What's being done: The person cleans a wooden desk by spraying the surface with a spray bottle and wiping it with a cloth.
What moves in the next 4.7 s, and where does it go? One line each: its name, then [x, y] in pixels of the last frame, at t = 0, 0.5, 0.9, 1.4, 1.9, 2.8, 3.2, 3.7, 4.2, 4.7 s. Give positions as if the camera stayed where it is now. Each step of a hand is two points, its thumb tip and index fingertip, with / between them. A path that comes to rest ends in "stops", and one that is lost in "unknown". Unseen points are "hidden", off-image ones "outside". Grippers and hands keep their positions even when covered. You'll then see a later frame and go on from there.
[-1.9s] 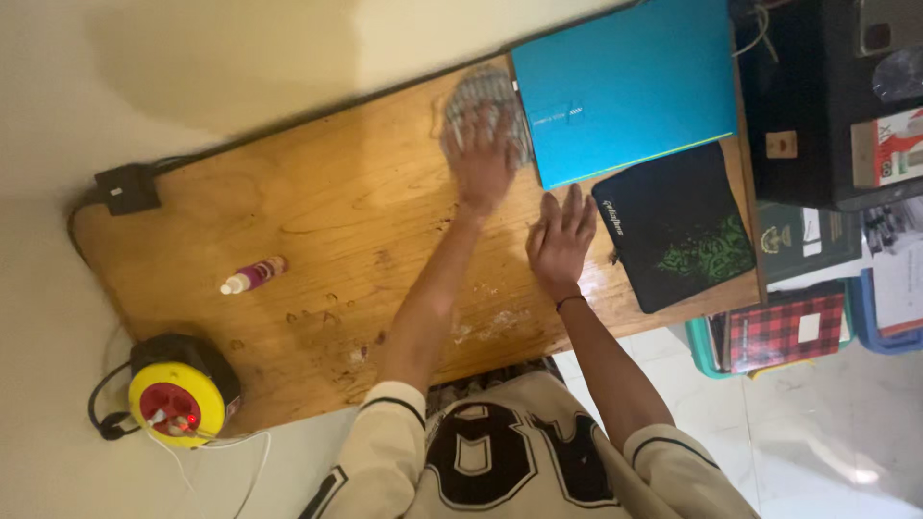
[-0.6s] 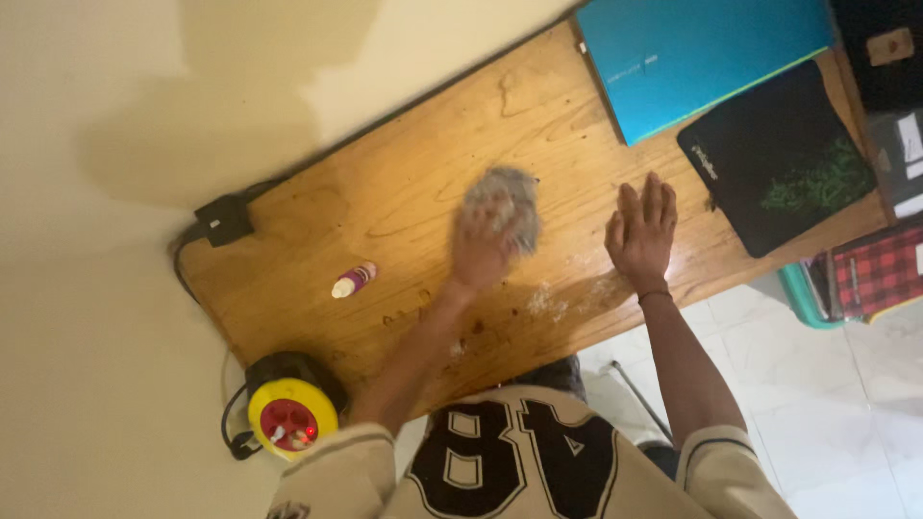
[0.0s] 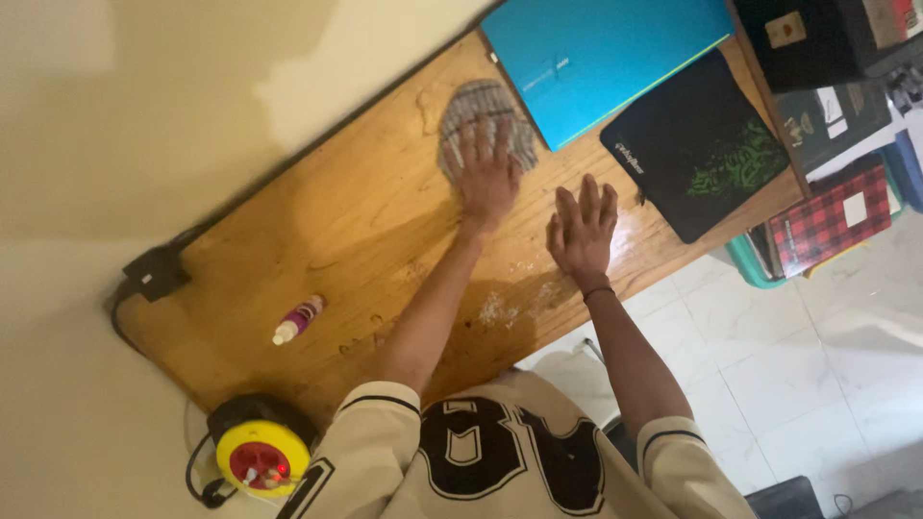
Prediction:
grey checkered cloth: [485, 130] [452, 184] [549, 203] [466, 175] [542, 266] [415, 245] [366, 150] [411, 231] [416, 139] [417, 246]
left hand: [517, 161]/[506, 121] [481, 206]/[470, 169] [585, 231]/[575, 198] [496, 191]/[476, 162] [570, 280]/[561, 250] [440, 265]/[435, 237] [396, 166]/[383, 134] [439, 251]/[434, 223] [447, 157]/[441, 124] [445, 263]/[442, 240]
right hand: [560, 217]/[562, 192] [580, 199]/[580, 174] [598, 192]/[587, 164] [596, 183]/[589, 164] [603, 185]/[596, 165] [504, 171]/[499, 142] [480, 182]/[485, 148] [480, 181]/[479, 149] [482, 181]/[482, 149] [490, 183]/[480, 160]

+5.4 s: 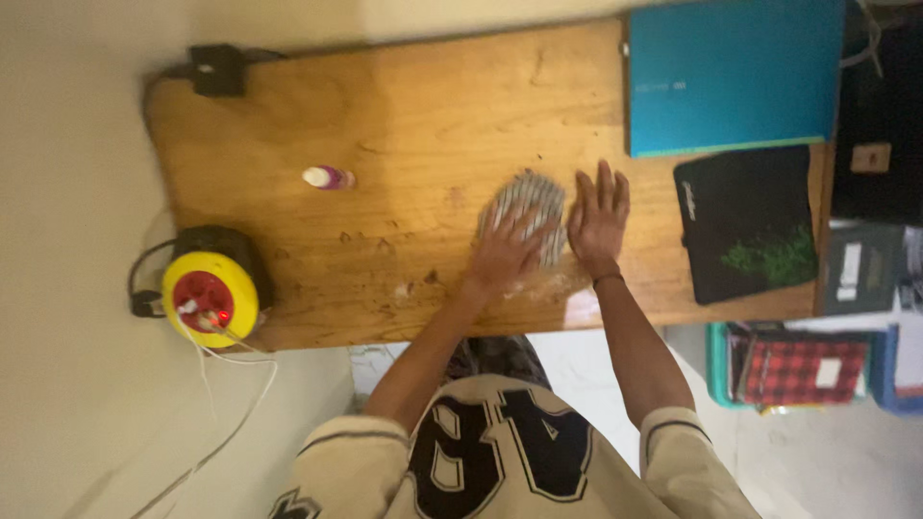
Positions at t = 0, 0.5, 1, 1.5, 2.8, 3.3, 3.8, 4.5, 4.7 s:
grey checkered cloth: [525, 218] [450, 137] [458, 242] [492, 115] [635, 167] [618, 157] [543, 137] [503, 247] [449, 165]
left hand: [541, 252]/[556, 218] [477, 164]/[471, 130] [472, 274]/[486, 246] [504, 145]/[515, 110] [639, 203]/[660, 166] [630, 186]/[641, 146] [560, 191]/[561, 153] [526, 271]/[516, 235] [472, 186]/[459, 148]
right hand: [580, 203]/[581, 174] [581, 204]/[584, 177] [553, 223]/[554, 195] [544, 231]/[559, 208] [669, 268]/[689, 246] [680, 260]/[698, 238] [685, 259]/[702, 236] [667, 246]/[686, 222] [566, 216]/[572, 190]

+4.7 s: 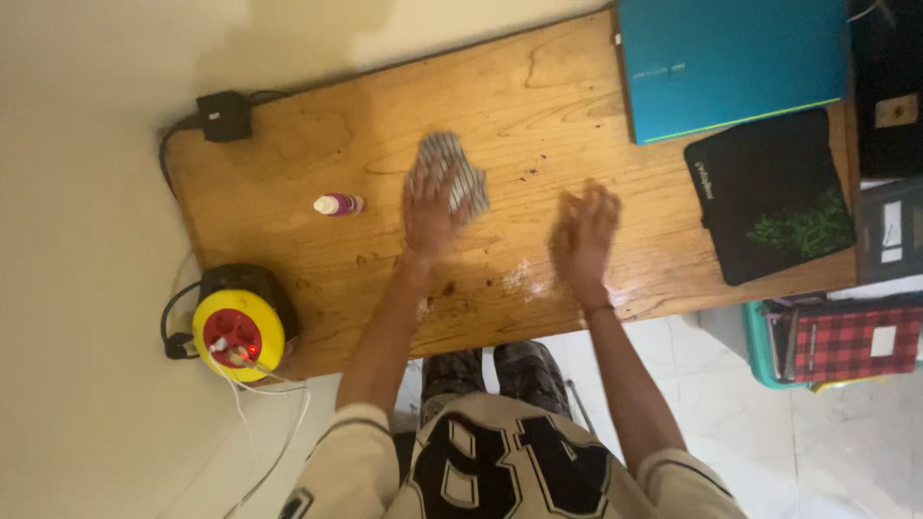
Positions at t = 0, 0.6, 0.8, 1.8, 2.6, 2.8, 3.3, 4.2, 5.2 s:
grey checkered cloth: [447, 177] [446, 97] [452, 152] [436, 168] [451, 137] [431, 230] [418, 105] [388, 242] [385, 179]
small purple spray bottle: [340, 205] [340, 205] [340, 205] [340, 205] [340, 205] [340, 205] [340, 205] [340, 205] [453, 235]
left hand: [471, 195]/[455, 160] [467, 123]/[462, 85] [474, 185]/[477, 146] [459, 192]/[457, 154] [475, 163]/[464, 128] [454, 246]/[444, 215] [444, 124]/[430, 88] [411, 259]/[407, 225] [401, 202]/[400, 171]
right hand: [566, 215]/[569, 189] [494, 204]/[500, 175] [505, 192]/[517, 163] [498, 192]/[513, 167] [503, 206]/[518, 176] [505, 207]/[518, 178] [505, 206]/[522, 175] [376, 199]/[378, 163] [425, 204]/[447, 177]

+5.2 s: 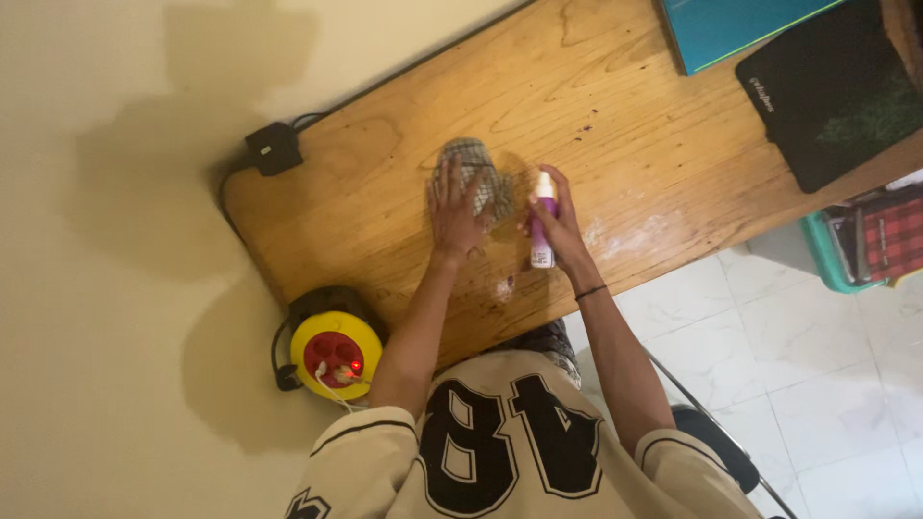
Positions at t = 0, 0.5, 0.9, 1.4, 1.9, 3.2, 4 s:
grey checkered cloth: [469, 183] [476, 193] [473, 197] [482, 197] [485, 193] [558, 74] [457, 133]
small purple spray bottle: [544, 222] [621, 132] [619, 99] [718, 92] [753, 96] [765, 113] [765, 113]
left hand: [492, 203]/[482, 171] [501, 204]/[484, 179] [500, 204]/[481, 182] [508, 204]/[487, 182] [508, 201]/[490, 177] [574, 107]/[582, 67] [484, 148]/[460, 117]
right hand: [531, 200]/[544, 168] [607, 132]/[624, 99] [604, 103]/[617, 63] [676, 98]/[725, 62] [693, 110]/[763, 87] [638, 190]/[652, 167] [638, 178]/[660, 150]

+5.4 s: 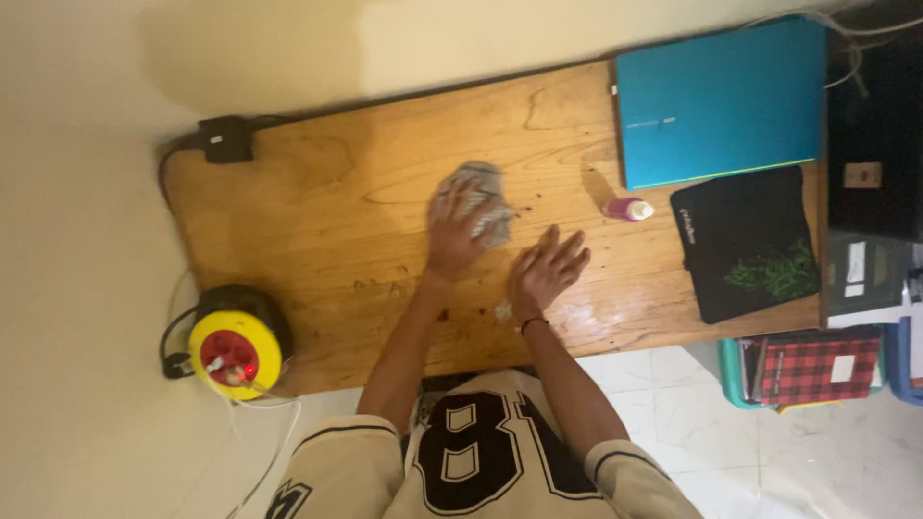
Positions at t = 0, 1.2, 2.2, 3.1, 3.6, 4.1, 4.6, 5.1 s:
grey checkered cloth: [472, 205] [407, 161] [530, 133] [566, 168] [403, 159] [389, 160] [411, 144] [412, 153]
small purple spray bottle: [626, 209] [626, 209] [626, 209] [626, 209] [626, 209] [528, 245] [542, 216] [549, 180]
left hand: [495, 226]/[496, 199] [424, 185]/[437, 153] [550, 164]/[565, 126] [575, 199]/[597, 170] [416, 177]/[418, 153] [403, 175]/[404, 150] [427, 163]/[429, 141] [423, 168]/[427, 146]
right hand: [534, 250]/[557, 226] [539, 253]/[559, 235] [536, 253]/[555, 234] [544, 253]/[563, 233] [587, 217]/[643, 221] [553, 228]/[562, 187] [536, 207]/[574, 190] [546, 170]/[578, 152]

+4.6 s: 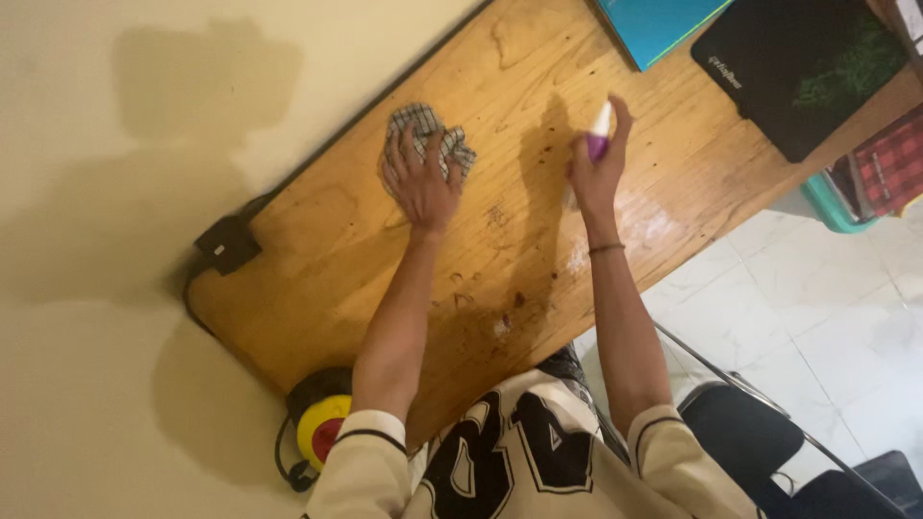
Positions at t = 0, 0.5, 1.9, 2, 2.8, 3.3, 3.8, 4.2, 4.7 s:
grey checkered cloth: [425, 150] [430, 158] [546, 92] [544, 20] [479, 82] [520, 153] [448, 159] [325, 250] [330, 251]
small purple spray bottle: [596, 146] [584, 105] [717, 96] [720, 91] [705, 76] [724, 77] [589, 166] [460, 144] [433, 137]
left hand: [449, 160]/[440, 137] [448, 166]/[441, 142] [573, 117]/[572, 75] [568, 46]/outside [514, 93]/[491, 58] [558, 160]/[538, 132] [476, 172]/[459, 136] [352, 248]/[332, 231] [352, 252]/[332, 234]
right hand: [582, 140]/[615, 101] [573, 98]/[600, 60] [728, 51]/[714, 41] [728, 48]/[716, 37] [711, 29]/[700, 29] [724, 35]/[718, 26] [574, 140]/[583, 113] [456, 146]/[445, 105] [430, 139]/[417, 97]

